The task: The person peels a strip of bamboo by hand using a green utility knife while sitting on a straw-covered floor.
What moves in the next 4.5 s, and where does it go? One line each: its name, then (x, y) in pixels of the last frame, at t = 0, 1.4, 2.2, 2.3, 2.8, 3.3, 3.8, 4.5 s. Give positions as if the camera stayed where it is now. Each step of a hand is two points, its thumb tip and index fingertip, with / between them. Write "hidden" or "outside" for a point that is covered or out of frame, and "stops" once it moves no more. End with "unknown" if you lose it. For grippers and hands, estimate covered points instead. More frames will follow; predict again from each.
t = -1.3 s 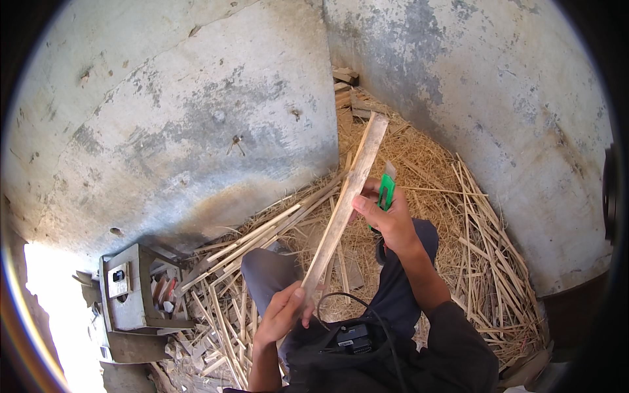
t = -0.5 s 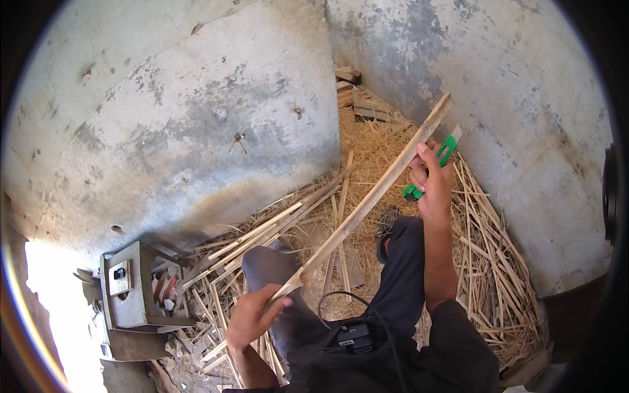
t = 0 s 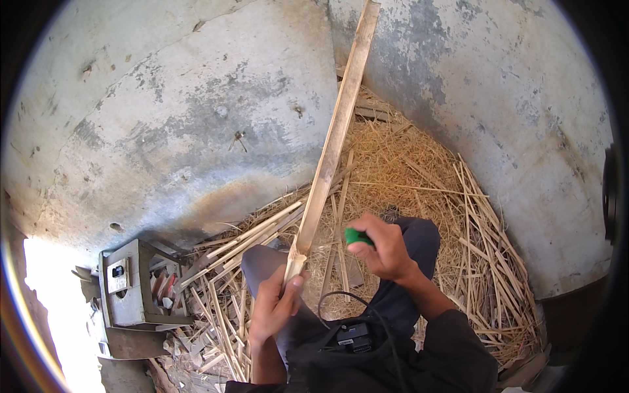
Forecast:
long bamboo strip: (332, 152) (334, 153) (342, 157) (342, 157) (344, 154) (344, 159) (364, 190) (354, 160)
green utility knife: (359, 236) (337, 244) (342, 253) (337, 260) (337, 259) (335, 257) (388, 189) (341, 256)
left hand: (299, 276)/(306, 276) (295, 275)/(304, 285) (292, 276)/(305, 296) (291, 275)/(307, 293) (291, 273)/(305, 295) (295, 275)/(308, 288) (306, 289)/(312, 301) (304, 274)/(305, 286)
right hand: (350, 242)/(352, 224) (328, 253)/(335, 236) (333, 260)/(336, 244) (328, 268)/(331, 251) (326, 269)/(332, 251) (325, 266)/(335, 247) (369, 200)/(375, 190) (330, 267)/(339, 247)

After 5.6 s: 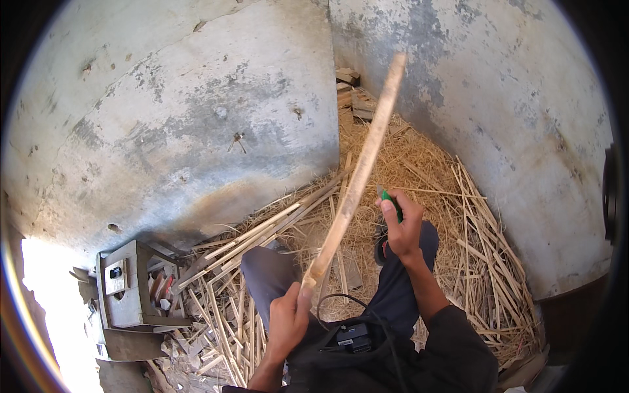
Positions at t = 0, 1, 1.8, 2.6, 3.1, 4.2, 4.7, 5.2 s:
long bamboo strip: (358, 182) (352, 163) (351, 172) (352, 174) (351, 179) (352, 188) (349, 200) (339, 213)
green utility knife: (388, 201) (344, 251) (356, 232) (363, 226) (360, 231) (357, 237) (370, 219) (373, 196)
left hand: (308, 289)/(305, 300) (306, 281)/(307, 288) (302, 285)/(304, 292) (299, 287)/(299, 288) (327, 264)/(326, 243) (327, 268)/(322, 249) (324, 277)/(321, 262) (318, 285)/(315, 268)
right hand: (382, 201)/(383, 201) (331, 260)/(340, 243) (341, 237)/(350, 224) (348, 232)/(357, 217) (345, 241)/(355, 224) (343, 245)/(355, 228) (354, 224)/(363, 213) (362, 198)/(369, 187)

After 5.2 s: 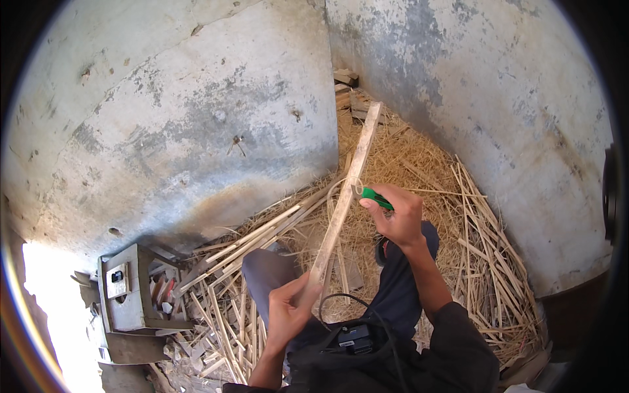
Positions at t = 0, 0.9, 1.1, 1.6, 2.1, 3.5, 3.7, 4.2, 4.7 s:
long bamboo strip: (339, 214) (334, 215) (356, 237) (319, 211) (331, 197) (331, 181) (332, 185) (336, 207) (331, 210)
green utility knife: (374, 197) (376, 173) (430, 142) (393, 186) (353, 231) (337, 254) (342, 246) (362, 225) (364, 209)
left hand: (320, 287)/(316, 269) (312, 291)/(311, 274) (313, 308)/(308, 294) (295, 291)/(283, 279) (306, 284)/(295, 271) (306, 278)/(298, 259) (309, 281)/(299, 263) (310, 291)/(302, 274) (308, 295)/(301, 279)
right hand: (363, 199)/(369, 188) (361, 174)/(369, 164) (410, 140)/(413, 143) (375, 186)/(372, 179) (341, 237)/(343, 220) (326, 263)/(333, 243) (330, 258)/(336, 239) (346, 235)/(351, 219) (354, 211)/(358, 198)

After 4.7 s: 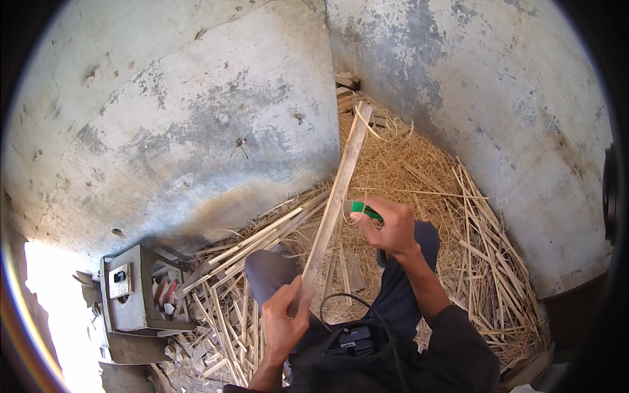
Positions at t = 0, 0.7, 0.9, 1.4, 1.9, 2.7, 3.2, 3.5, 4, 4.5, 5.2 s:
long bamboo strip: (332, 211) (327, 212) (329, 214) (320, 209) (325, 221) (336, 223) (299, 219) (307, 224) (320, 231) (320, 257) (277, 233)
green utility knife: (365, 210) (369, 185) (370, 192) (373, 176) (357, 188) (370, 198) (380, 179) (397, 185) (402, 177) (396, 178) (444, 180)
left hand: (309, 296)/(302, 279) (305, 299)/(299, 283) (303, 295)/(300, 280) (297, 289)/(294, 276) (300, 290)/(297, 275) (333, 242)/(334, 233) (298, 246)/(304, 245) (304, 254)/(305, 245) (308, 259)/(306, 243) (310, 270)/(311, 260) (280, 263)/(286, 254)
right hand: (355, 212)/(358, 200) (358, 186)/(360, 182) (355, 196)/(353, 191) (355, 177)/(346, 175) (344, 192)/(348, 197) (355, 212)/(352, 217) (364, 178)/(365, 175) (371, 177)/(375, 167) (370, 173)/(362, 177) (373, 171)/(369, 180) (457, 158)/(450, 166)

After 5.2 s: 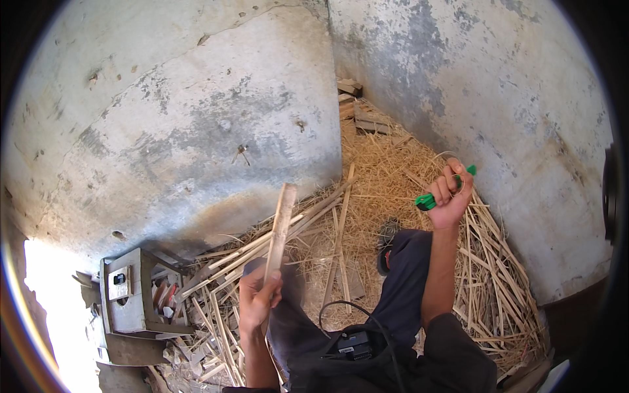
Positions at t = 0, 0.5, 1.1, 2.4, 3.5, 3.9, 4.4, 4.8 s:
long bamboo strip: (278, 241) (296, 237) (309, 239) (315, 238) (307, 235) (313, 238) (314, 235) (317, 235)
green utility knife: (445, 191) (366, 224) (336, 254) (365, 228) (378, 205) (340, 249) stops
left hand: (280, 271)/(287, 262) (295, 275)/(307, 275) (300, 278)/(311, 289) (307, 263)/(312, 286) (296, 263)/(302, 285) (301, 266)/(305, 291) (303, 268)/(312, 288) (307, 269)/(311, 278)
right hand: (459, 168)/(451, 176) (356, 236)/(356, 214) (326, 266)/(330, 240) (331, 240)/(330, 233) (358, 206)/(360, 197) (332, 262)/(337, 240) (331, 256)/(339, 236) (332, 254)/(341, 235)

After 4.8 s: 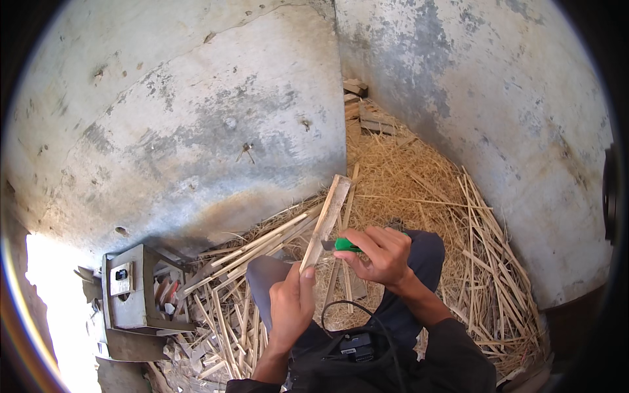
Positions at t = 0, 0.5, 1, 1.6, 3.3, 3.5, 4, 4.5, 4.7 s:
long bamboo strip: (320, 234) (312, 243) (317, 241) (317, 241) (310, 249) (314, 245) (323, 235) stops
green utility knife: (345, 245) (392, 207) (344, 251) (348, 243) (371, 222) (367, 230) (349, 242) stops
left hand: (310, 268)/(314, 277) (305, 275)/(312, 285) (305, 276)/(314, 289) (307, 273)/(313, 290) (295, 273)/(298, 297) (298, 271)/(303, 295) (310, 266)/(316, 282) stops
right hand: (335, 253)/(344, 234) (387, 201)/(388, 195) (333, 260)/(340, 242) (337, 251)/(346, 233) (360, 225)/(357, 216) (356, 235)/(354, 224) (353, 233)/(345, 251) (339, 250)/(344, 235) (336, 252)/(344, 234)

